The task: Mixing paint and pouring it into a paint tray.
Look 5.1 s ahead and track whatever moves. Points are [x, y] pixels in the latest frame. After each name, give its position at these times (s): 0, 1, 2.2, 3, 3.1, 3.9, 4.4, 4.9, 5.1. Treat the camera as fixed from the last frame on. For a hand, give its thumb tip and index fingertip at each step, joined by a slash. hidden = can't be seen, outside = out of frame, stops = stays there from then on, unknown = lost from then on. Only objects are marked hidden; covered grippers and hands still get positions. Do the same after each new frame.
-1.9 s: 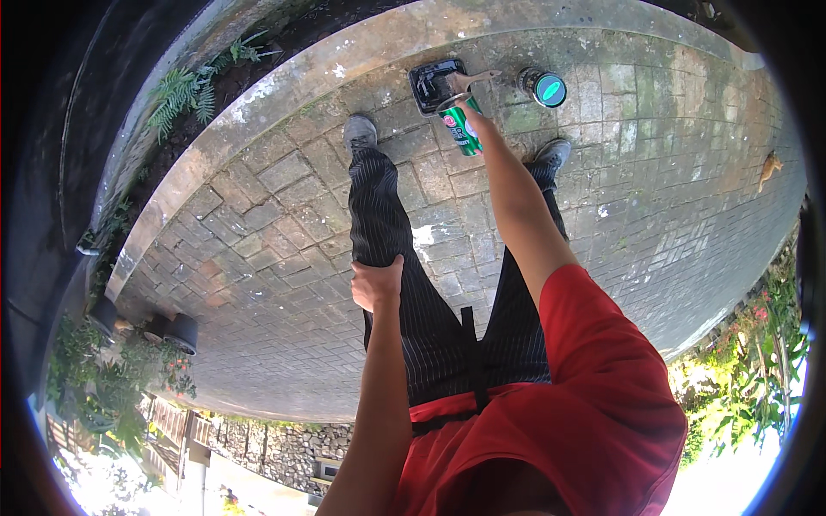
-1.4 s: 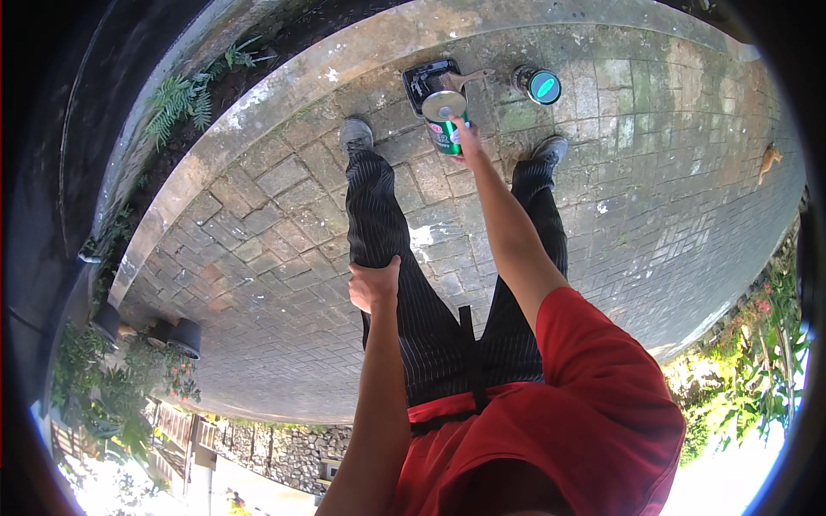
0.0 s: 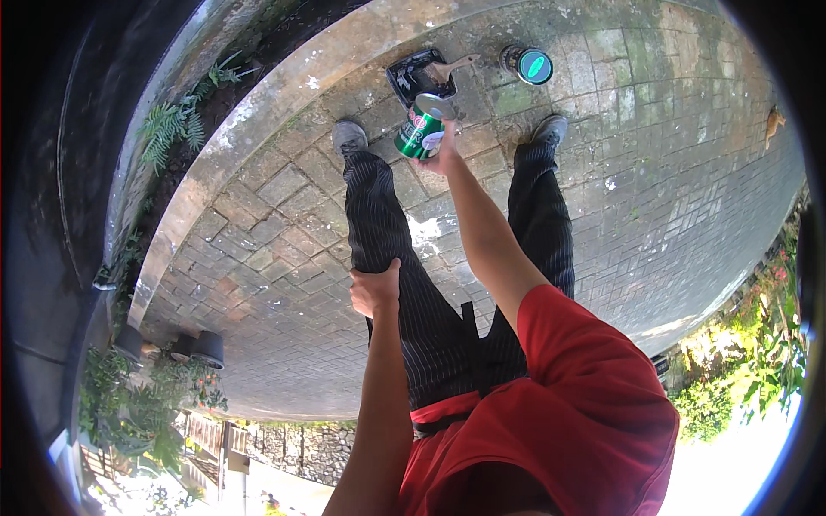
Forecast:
green paint thinner can: [422, 129] [412, 116] [404, 118] [414, 126] [410, 131] [405, 121] [418, 123] [411, 133] [399, 131]
right hand: [442, 117]/[422, 132] [437, 100]/[398, 124] [431, 102]/[391, 127] [422, 127]/[423, 132] [418, 135]/[426, 135] [429, 102]/[399, 128] [429, 110]/[408, 129] [427, 132]/[407, 142] [426, 111]/[401, 132]

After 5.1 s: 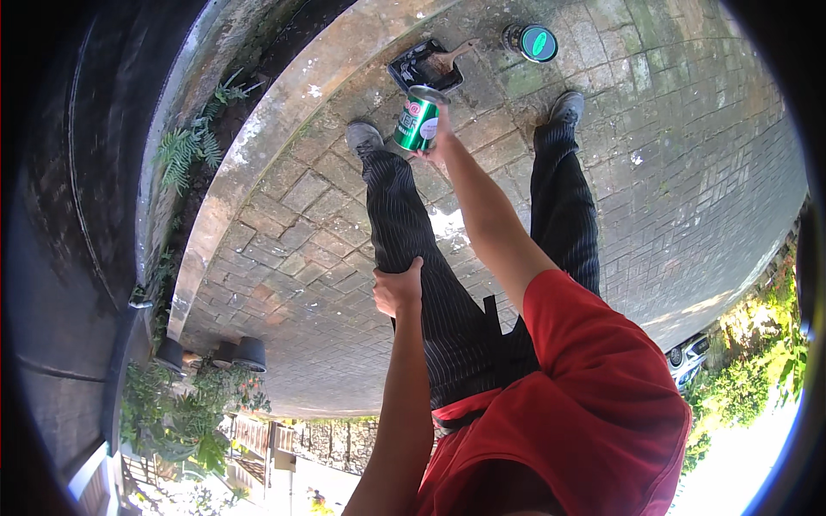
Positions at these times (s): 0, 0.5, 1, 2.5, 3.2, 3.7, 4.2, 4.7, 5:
green paint thinner can: [419, 120] [431, 98] [423, 126] [425, 129] [424, 110] [431, 123] [417, 130] [426, 104] [429, 110]
right hand: [444, 98]/[422, 121] [447, 80]/[420, 109] [436, 122]/[430, 131] [437, 127]/[436, 134] [445, 91]/[414, 113] [439, 120]/[444, 130] [436, 107]/[416, 127] [445, 80]/[422, 113] [447, 102]/[441, 115]

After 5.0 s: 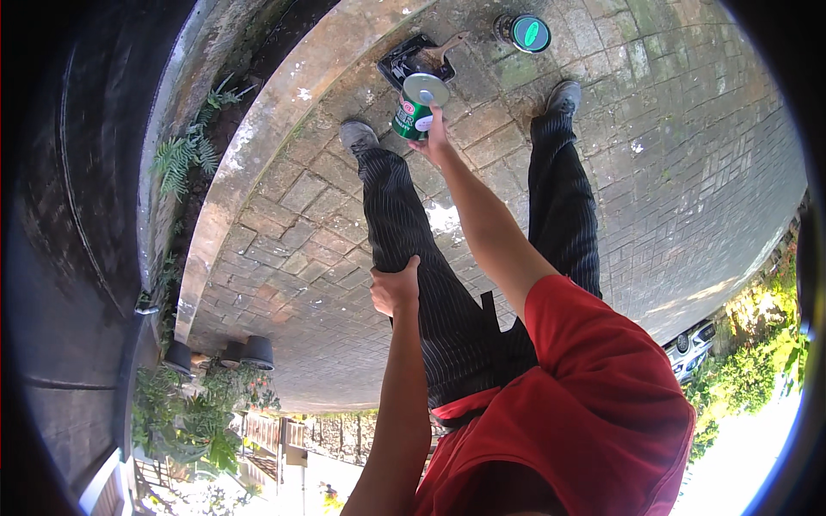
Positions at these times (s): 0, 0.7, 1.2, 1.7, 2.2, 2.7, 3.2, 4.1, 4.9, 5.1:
green paint thinner can: [419, 107] [408, 114] [414, 102] [414, 127] [410, 100] [416, 108] [423, 125] [420, 102] [416, 123] [409, 118]
right hand: [437, 98]/[432, 111] [433, 95]/[398, 115] [431, 86]/[404, 109] [426, 123]/[419, 134] [433, 79]/[401, 102] [440, 87]/[407, 110] [435, 123]/[432, 131] [437, 82]/[409, 110] [426, 114]/[421, 130] [424, 98]/[398, 121]

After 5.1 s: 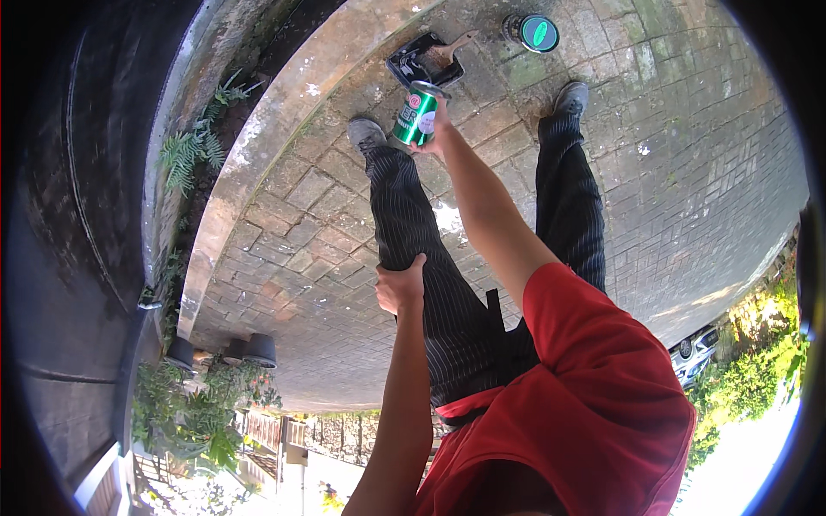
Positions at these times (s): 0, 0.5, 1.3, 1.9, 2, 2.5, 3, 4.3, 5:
green paint thinner can: [419, 115] [426, 98] [416, 128] [419, 99] [421, 102] [415, 132] [419, 99] [430, 108] [427, 104]
right hand: [434, 96]/[409, 118] [435, 79]/[425, 108] [437, 115]/[414, 126] [445, 80]/[408, 103] [439, 87]/[418, 106] [433, 118]/[411, 131] [442, 80]/[406, 108] [452, 90]/[431, 109] [441, 84]/[417, 108]

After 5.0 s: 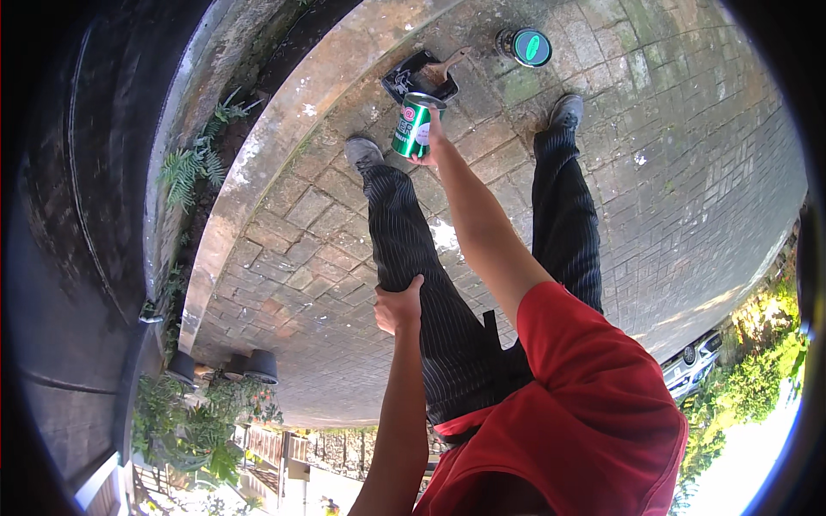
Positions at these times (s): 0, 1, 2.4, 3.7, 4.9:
green paint thinner can: [417, 126] [422, 122] [425, 113] [405, 124] [501, 83]
left hand: [420, 282]/[385, 293] [419, 283]/[384, 293] [427, 275]/[391, 285] [417, 283]/[384, 294] [391, 168]/[366, 160]
right hand: [430, 105]/[407, 130] [432, 100]/[413, 129] [442, 105]/[416, 131] [420, 104]/[398, 125] [505, 90]/[516, 89]

